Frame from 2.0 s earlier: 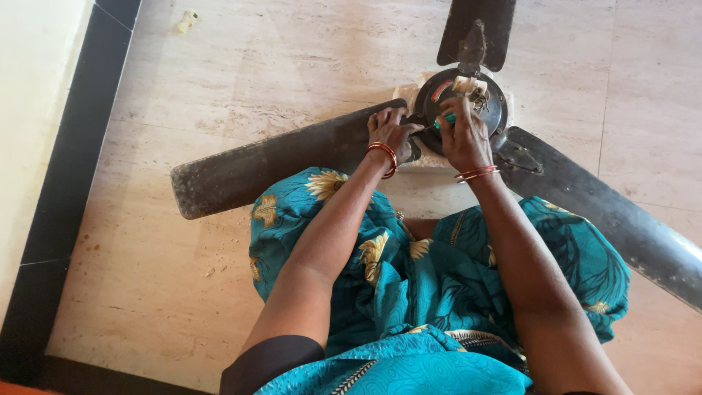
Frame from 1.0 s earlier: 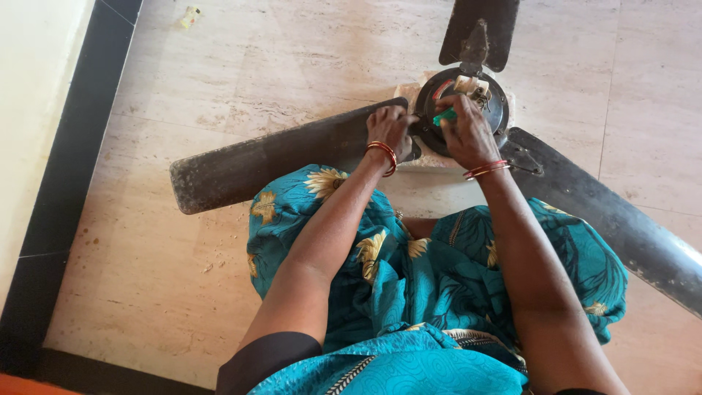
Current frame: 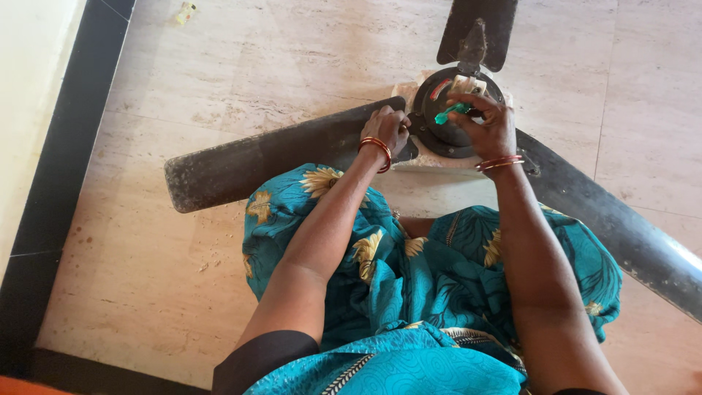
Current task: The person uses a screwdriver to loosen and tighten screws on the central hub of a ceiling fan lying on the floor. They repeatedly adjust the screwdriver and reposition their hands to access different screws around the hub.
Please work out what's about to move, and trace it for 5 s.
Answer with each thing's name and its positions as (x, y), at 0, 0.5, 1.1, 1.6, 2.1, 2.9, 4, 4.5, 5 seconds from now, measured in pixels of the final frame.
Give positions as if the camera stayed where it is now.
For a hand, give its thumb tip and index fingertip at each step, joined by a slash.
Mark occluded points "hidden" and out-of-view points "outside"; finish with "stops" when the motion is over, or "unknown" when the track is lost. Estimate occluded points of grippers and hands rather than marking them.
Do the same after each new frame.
green-handled screwdriver: (446, 115) (443, 114) (443, 117) (430, 122) (433, 120) (451, 129) (447, 123) (450, 122) (441, 122)
left hand: (403, 130)/(406, 127) (404, 129)/(407, 127) (405, 130)/(408, 127) (409, 126)/(411, 120) (407, 124)/(410, 120) (410, 141)/(422, 125) stops
right hand: (448, 115)/(454, 94) (441, 107)/(458, 97) (454, 110)/(453, 100) (432, 118)/(436, 118) (442, 122)/(443, 115) (454, 135)/(453, 122) (453, 127)/(448, 119) (458, 128)/(452, 116) (453, 123)/(439, 119)

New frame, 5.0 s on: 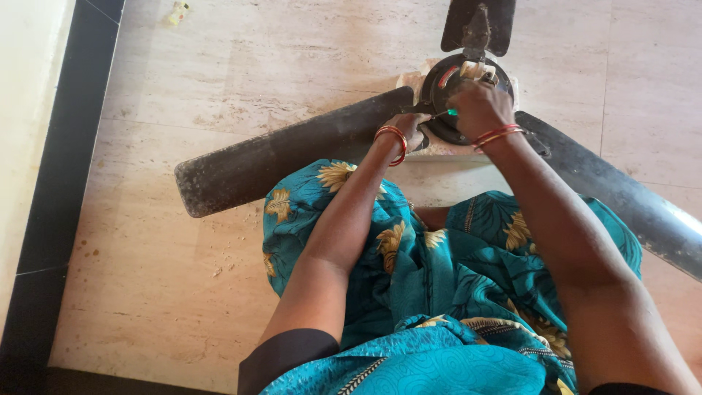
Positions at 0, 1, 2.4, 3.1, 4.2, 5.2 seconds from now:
green-handled screwdriver: (451, 112) (437, 116) (442, 118) hidden (442, 99) (446, 98)
left hand: (413, 136)/(429, 115) (416, 139)/(424, 138) (421, 125)/(425, 117) (433, 122)/(431, 120) (435, 117)/(436, 110) (443, 112)/(436, 101)
right hand: (463, 112)/(449, 109) (451, 112)/(444, 111) (449, 118)/(441, 113) (440, 114)/(438, 107) (424, 95)/(455, 83) (445, 91)/(452, 87)

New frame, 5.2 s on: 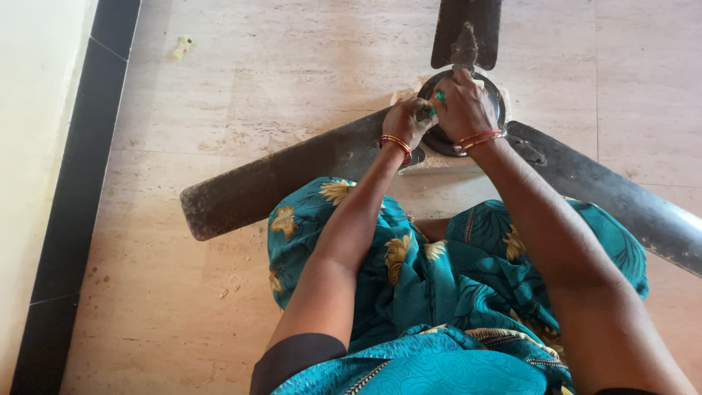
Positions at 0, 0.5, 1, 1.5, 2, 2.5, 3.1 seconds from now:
right hand: (435, 98)/(441, 93) (440, 116)/(442, 104) (437, 107)/(440, 95) (441, 111)/(435, 97) (433, 117)/(426, 99) (433, 109)/(436, 84) (429, 105)/(430, 94)

